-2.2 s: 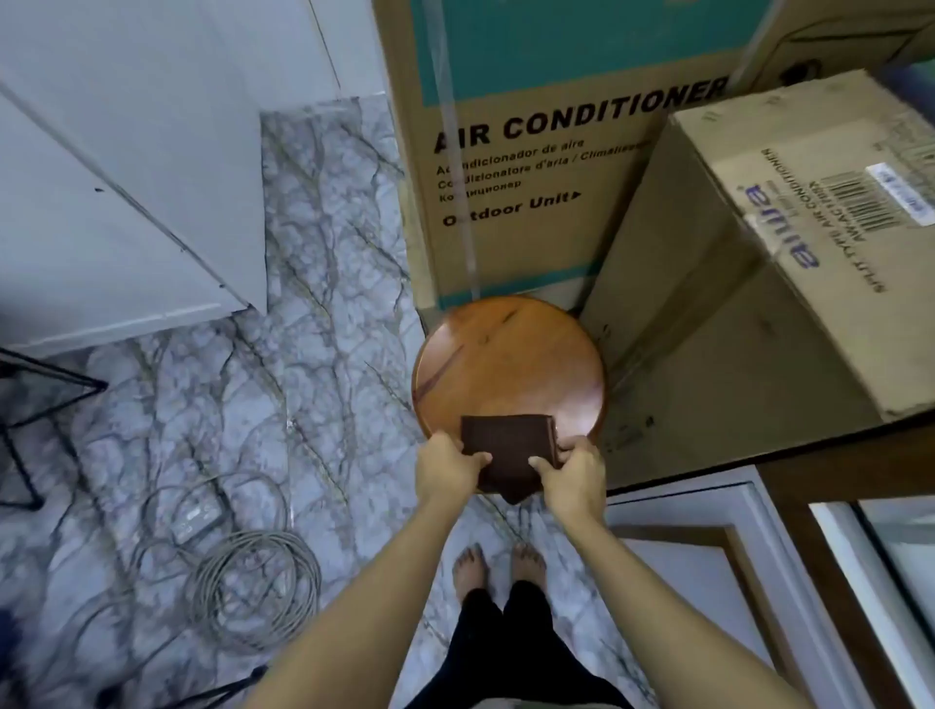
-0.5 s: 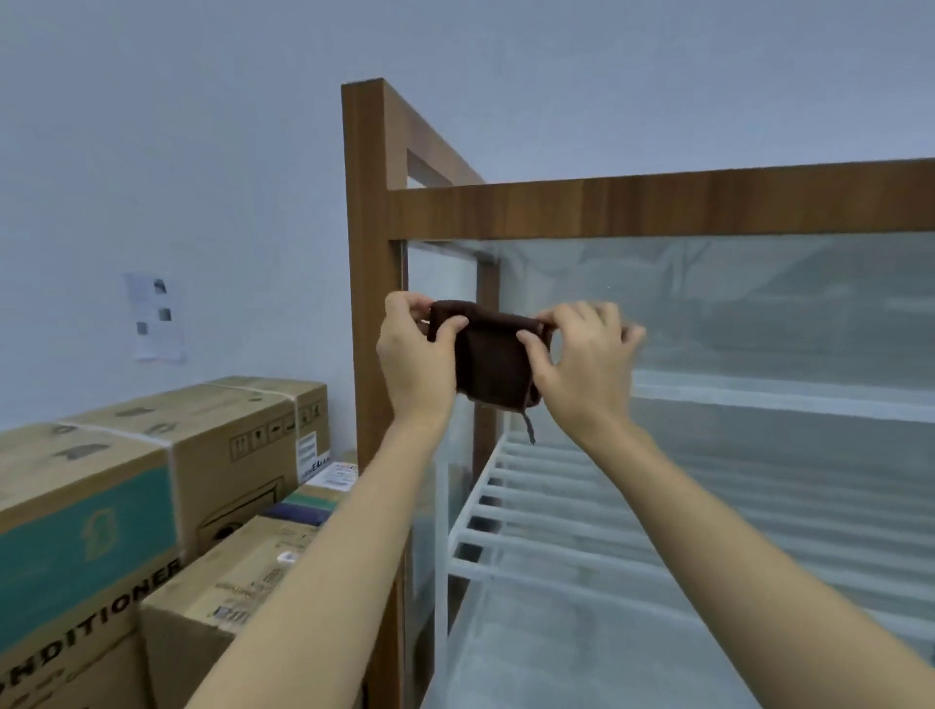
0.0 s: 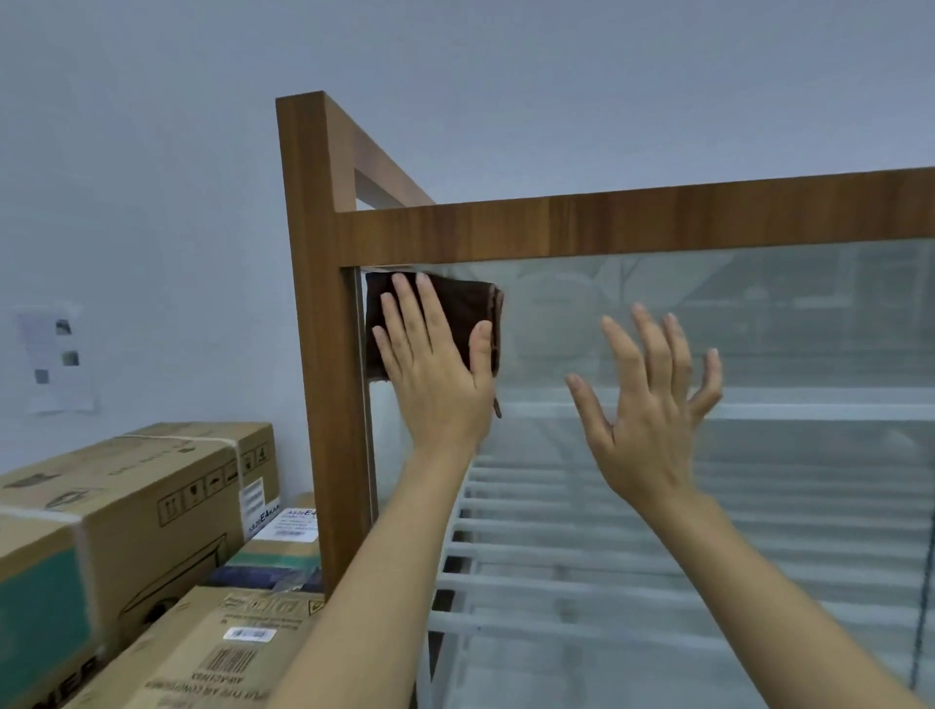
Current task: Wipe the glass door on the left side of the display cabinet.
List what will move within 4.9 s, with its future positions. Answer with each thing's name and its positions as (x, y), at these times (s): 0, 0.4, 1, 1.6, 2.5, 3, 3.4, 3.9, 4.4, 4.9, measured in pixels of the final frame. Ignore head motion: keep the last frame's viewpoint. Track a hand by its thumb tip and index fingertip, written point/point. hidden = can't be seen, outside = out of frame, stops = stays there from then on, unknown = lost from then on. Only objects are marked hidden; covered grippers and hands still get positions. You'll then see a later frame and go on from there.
folded dark brown cloth: (434, 326) (468, 331) (607, 342) (777, 478) (907, 576) (705, 529) (573, 440) (477, 483) (426, 512) (459, 633)
left hand: (475, 325)/(414, 284) (516, 332)/(453, 291) (660, 340)/(586, 303) (839, 497)/(767, 435) outside (759, 550)/(713, 484) (619, 449)/(558, 405) (523, 486)/(461, 446) (468, 512)/(409, 477) (505, 618)/(439, 590)
right hand: (576, 373)/(607, 325) (696, 393)/(730, 333) (848, 407)/(896, 337) outside outside (809, 496)/(820, 444) (709, 482)/(734, 427) (622, 515)/(646, 459) (609, 625)/(629, 568) (623, 701)/(638, 649)

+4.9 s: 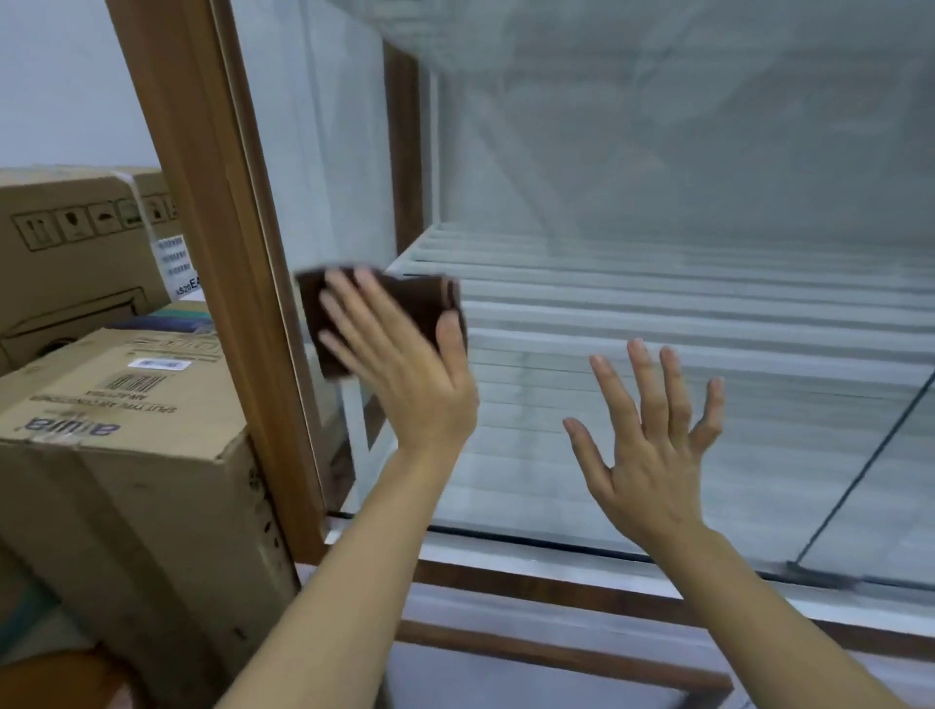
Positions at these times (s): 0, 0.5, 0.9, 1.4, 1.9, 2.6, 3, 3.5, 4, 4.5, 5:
folded dark brown cloth: (380, 323) (506, 381) (578, 507) (690, 463) (836, 326) (797, 559) outside outside outside outside outside
left hand: (440, 306)/(355, 276) (556, 401)/(522, 334) (616, 540)/(616, 481) (729, 497)/(736, 432) (887, 362)/(857, 285) (824, 587)/(831, 530) outside outside outside outside outside
right hand: (575, 409)/(605, 350) (719, 412)/(799, 349) (756, 429)/(829, 363) (862, 420)/outside outside outside outside outside outside outside outside

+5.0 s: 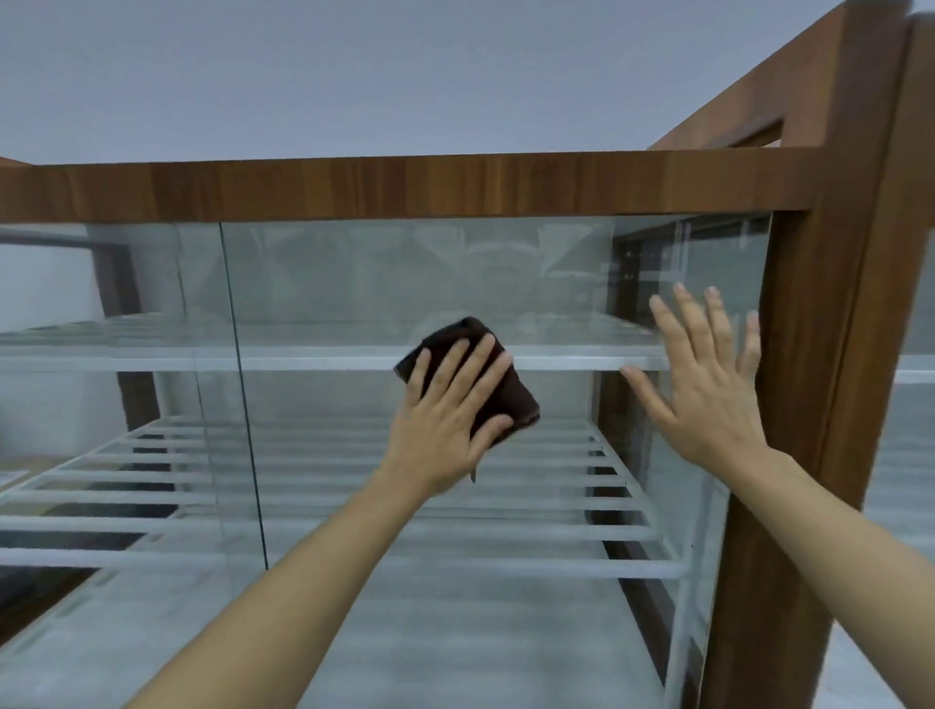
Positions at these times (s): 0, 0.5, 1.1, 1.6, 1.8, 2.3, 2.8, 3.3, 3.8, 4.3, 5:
folded dark brown cloth: (469, 382) (553, 336) (646, 282) (575, 372) (545, 483) (434, 469) (348, 435) (333, 470) (419, 624) (516, 598) (616, 498)
left hand: (503, 411)/(498, 350) (585, 368)/(587, 304) (688, 311)/(682, 245) (613, 392)/(598, 335) (583, 502)/(563, 450) (473, 481)/(432, 435) (384, 444)/(336, 404) (367, 475)/(321, 438) (460, 633)/(424, 590) (549, 628)/(551, 578) (661, 526)/(642, 475)
right hand: (633, 366)/(663, 300) (681, 377)/(721, 318) (690, 384)/(743, 321) (661, 455)/(687, 408) (624, 468)/(647, 423) (539, 499)/(549, 449) (513, 511)/(536, 458) (525, 598)/(548, 550) (583, 676)/(618, 617) (625, 685)/(650, 621) (695, 644)/(751, 603)

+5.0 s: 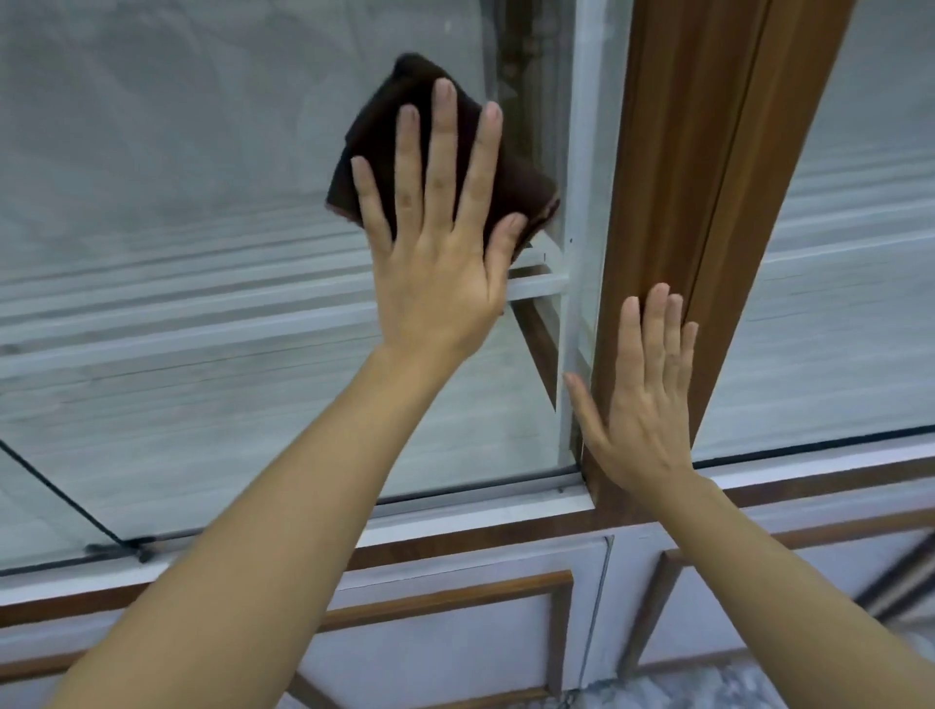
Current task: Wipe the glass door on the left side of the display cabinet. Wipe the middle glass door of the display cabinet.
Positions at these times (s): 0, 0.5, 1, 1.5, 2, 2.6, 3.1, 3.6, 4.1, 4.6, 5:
folded dark brown cloth: (438, 165) (439, 460) (428, 465) (527, 464) outside outside outside outside outside outside outside
left hand: (512, 201)/(474, 112) (463, 484)/(470, 436) (405, 440)/(389, 411) (473, 433)/(470, 415) outside outside outside outside outside outside outside
right hand: (573, 365)/(641, 293) (571, 451)/(595, 405) (465, 489)/(472, 478) (596, 456)/(608, 424) outside outside outside outside outside outside outside

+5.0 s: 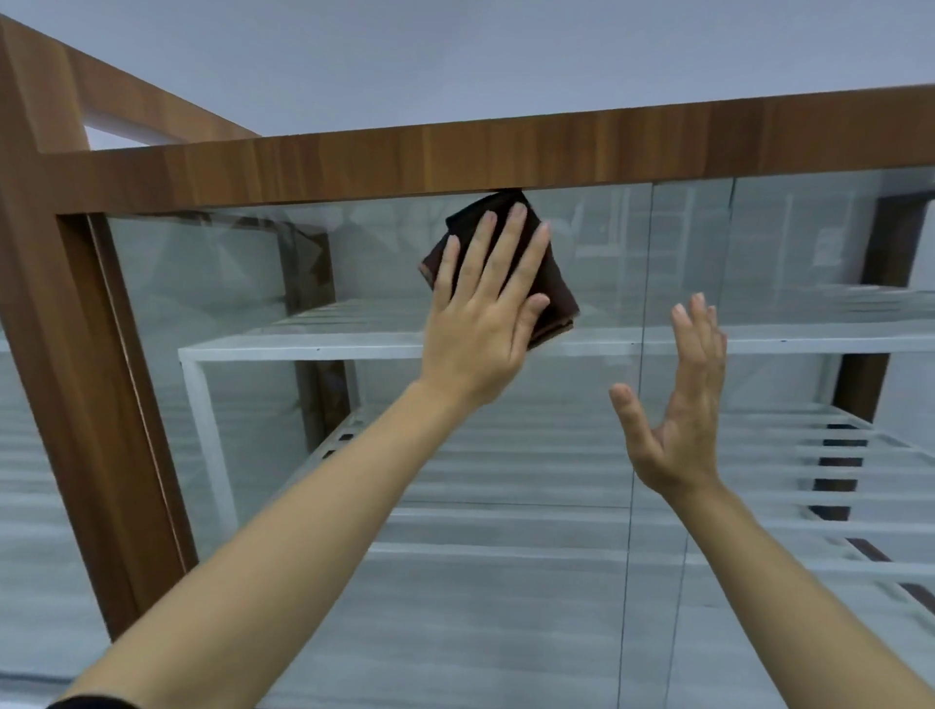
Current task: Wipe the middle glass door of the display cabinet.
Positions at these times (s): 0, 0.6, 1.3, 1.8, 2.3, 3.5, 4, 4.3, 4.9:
folded dark brown cloth: (500, 272) (619, 461) (399, 450) (348, 539) (288, 579) (361, 631) (457, 644) (514, 632) (552, 694)
left hand: (534, 288)/(529, 223) (641, 493)/(666, 440) (435, 466)/(415, 410) (380, 544)/(346, 497) (316, 574)/(269, 540) (397, 650)/(379, 600) (481, 665)/(501, 631) (542, 666)/(552, 619) outside/(599, 685)
right hand: (618, 369)/(675, 307) (645, 385)/(693, 322) (516, 455)/(544, 403) (516, 458)/(546, 409) (462, 532)/(487, 481) (577, 684)/(620, 622) (608, 690)/(656, 622) (626, 696)/(672, 624) (651, 705)/(688, 616)

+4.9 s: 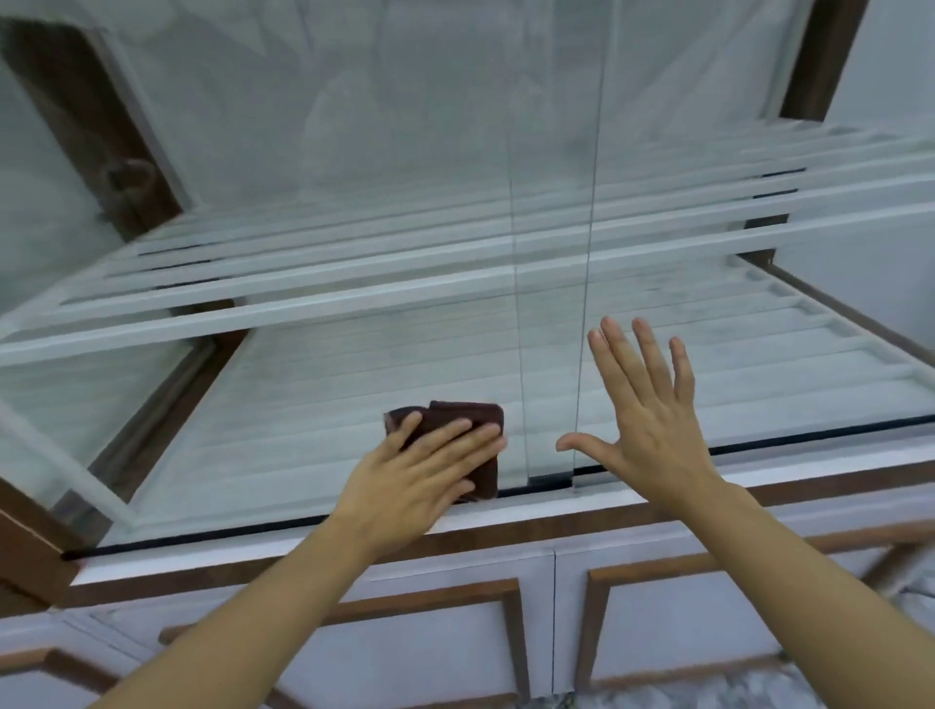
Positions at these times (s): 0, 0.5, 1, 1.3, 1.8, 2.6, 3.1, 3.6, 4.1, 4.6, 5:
folded dark brown cloth: (447, 452) (503, 382) (573, 85) outside outside outside outside outside outside outside outside
left hand: (466, 470)/(498, 429) (546, 413)/(546, 353) (636, 140)/(652, 11) outside outside outside outside outside outside outside outside
right hand: (557, 436)/(598, 330) (615, 432)/(630, 354) (674, 232)/(695, 149) outside outside outside outside outside outside outside outside

